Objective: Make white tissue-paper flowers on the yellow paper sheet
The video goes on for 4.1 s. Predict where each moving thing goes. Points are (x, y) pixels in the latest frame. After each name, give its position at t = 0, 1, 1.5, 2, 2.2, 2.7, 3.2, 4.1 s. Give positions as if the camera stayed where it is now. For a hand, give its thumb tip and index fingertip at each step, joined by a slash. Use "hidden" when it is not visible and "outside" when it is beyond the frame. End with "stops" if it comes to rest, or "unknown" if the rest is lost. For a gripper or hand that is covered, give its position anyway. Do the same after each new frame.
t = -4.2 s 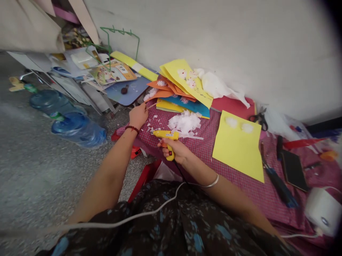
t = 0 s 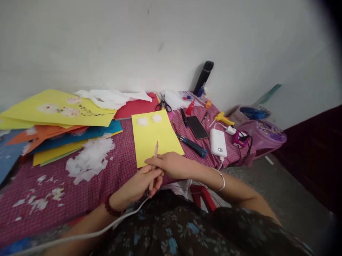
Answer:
thin wooden-colored tweezers: (155, 155) (183, 152) (189, 139) (175, 136) (167, 127) (169, 127) stops
yellow paper sheet with two white flowers: (155, 137) (153, 137) (149, 139) stops
pile of white tissue pieces: (90, 159) (90, 159) (90, 159) (90, 159) (90, 159) (90, 159) (90, 159) (97, 154)
blue and black utility knife: (193, 146) (193, 146) (182, 139) (187, 140) (190, 140) (195, 142) stops
left hand: (163, 168)/(160, 179) (138, 144)/(134, 142) (146, 155)/(147, 152) (169, 163)/(171, 160) (168, 164)/(171, 161) (162, 155)/(165, 159) (160, 154)/(164, 157) (89, 166)/(88, 162)
right hand: (157, 168)/(147, 163) (179, 153)/(177, 152) (187, 143)/(185, 141) (171, 138)/(170, 138) (165, 123)/(162, 125) (166, 124)/(165, 127) stops

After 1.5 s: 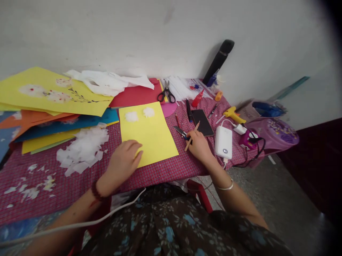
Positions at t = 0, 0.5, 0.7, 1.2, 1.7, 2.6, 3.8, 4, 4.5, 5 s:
thin wooden-colored tweezers: (192, 137) (176, 133) (168, 121) (171, 122) stops
pile of white tissue pieces: (83, 149) (83, 149) (83, 149) (83, 149) (83, 149) (90, 146) (92, 142) (94, 140) (105, 132) (99, 135)
blue and black utility knife: (184, 135) (190, 137) (192, 138) (198, 140) stops
left hand: (142, 152)/(143, 148) (167, 162)/(170, 158) (166, 162)/(169, 159) (160, 152)/(163, 157) (158, 152)/(162, 154) (81, 158)/(81, 154) (92, 155)/(71, 136) (82, 150)/(80, 138) (95, 133)/(98, 126) (92, 132)/(91, 116)
right hand: (189, 141)/(187, 138) (172, 135)/(171, 134) (166, 117)/(162, 119) (167, 118)/(166, 121) (166, 119)/(166, 121) (167, 119)/(166, 121) (165, 119)/(165, 122) stops

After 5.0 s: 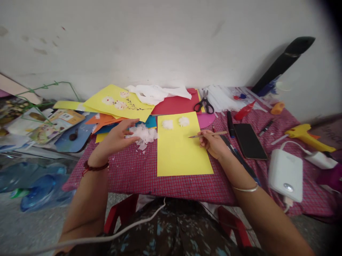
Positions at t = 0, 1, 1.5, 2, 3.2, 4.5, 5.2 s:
thin wooden-colored tweezers: (208, 134) (216, 129) (215, 128) (219, 128) (239, 134) (216, 127) (217, 127)
left hand: (139, 134)/(139, 121) (195, 173)/(188, 172) (191, 172)/(197, 169) (192, 172)/(188, 173) (190, 175)/(189, 175) (94, 167)/(91, 171) (135, 154)/(132, 150)
right hand: (201, 131)/(200, 134) (211, 125)/(208, 129) (212, 127)/(207, 126) (216, 125)/(211, 127) (225, 124)/(220, 131) (211, 123)/(209, 126) (212, 122)/(210, 125)

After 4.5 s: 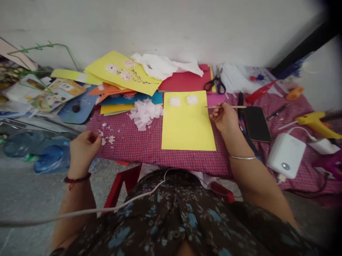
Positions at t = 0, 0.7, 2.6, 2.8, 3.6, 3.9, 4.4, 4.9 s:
left hand: (101, 136)/(98, 140) (141, 128)/(138, 124) unknown

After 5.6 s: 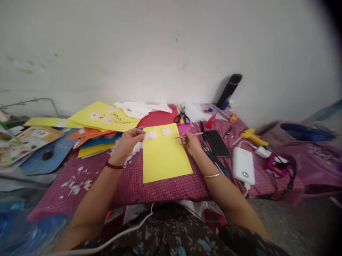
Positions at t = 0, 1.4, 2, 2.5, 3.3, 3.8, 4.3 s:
thin wooden-colored tweezers: (189, 136) (184, 141) (199, 136) (183, 145) (203, 133) (200, 137) (195, 143)
small white tissue piece: (146, 134) (172, 142) (185, 133) (171, 149) (191, 127) (229, 119) (178, 138)
left hand: (146, 136)/(145, 134) (155, 141)/(156, 141) (153, 144)/(151, 130) (166, 152)/(168, 152) (113, 125)/(124, 143) (116, 130)/(121, 132) (156, 149)/(153, 134)
right hand: (186, 131)/(185, 135) (175, 141)/(178, 140) (189, 132)/(195, 131) (172, 149)/(176, 146) (194, 128)/(199, 128) (230, 122)/(237, 125) (180, 138)/(184, 137)

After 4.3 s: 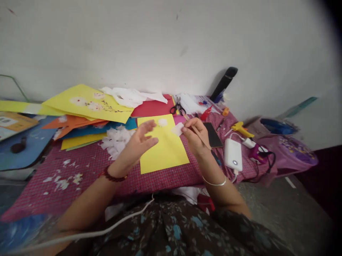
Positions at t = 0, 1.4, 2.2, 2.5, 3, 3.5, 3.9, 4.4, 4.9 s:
thin wooden-colored tweezers: (196, 134) (192, 124) (176, 124) (176, 123) (175, 124) (173, 124) (174, 128) (175, 124) (179, 123)
small white tissue piece: (178, 129) (160, 126) (165, 132) stops
left hand: (156, 140)/(151, 124) (161, 127)/(161, 129) (162, 133)/(163, 136) (162, 133)/(163, 135) (161, 133)/(163, 135) (161, 132)/(162, 133) (162, 132)/(161, 133) (160, 133)/(163, 131) (161, 132)/(162, 134)
right hand: (181, 129)/(185, 128) (184, 119)/(180, 121) (172, 123)/(170, 127) (170, 126)/(169, 127) (170, 126)/(169, 128) (168, 127)/(167, 129) (172, 125)/(171, 127) (170, 126)/(169, 128) (173, 124)/(172, 126)

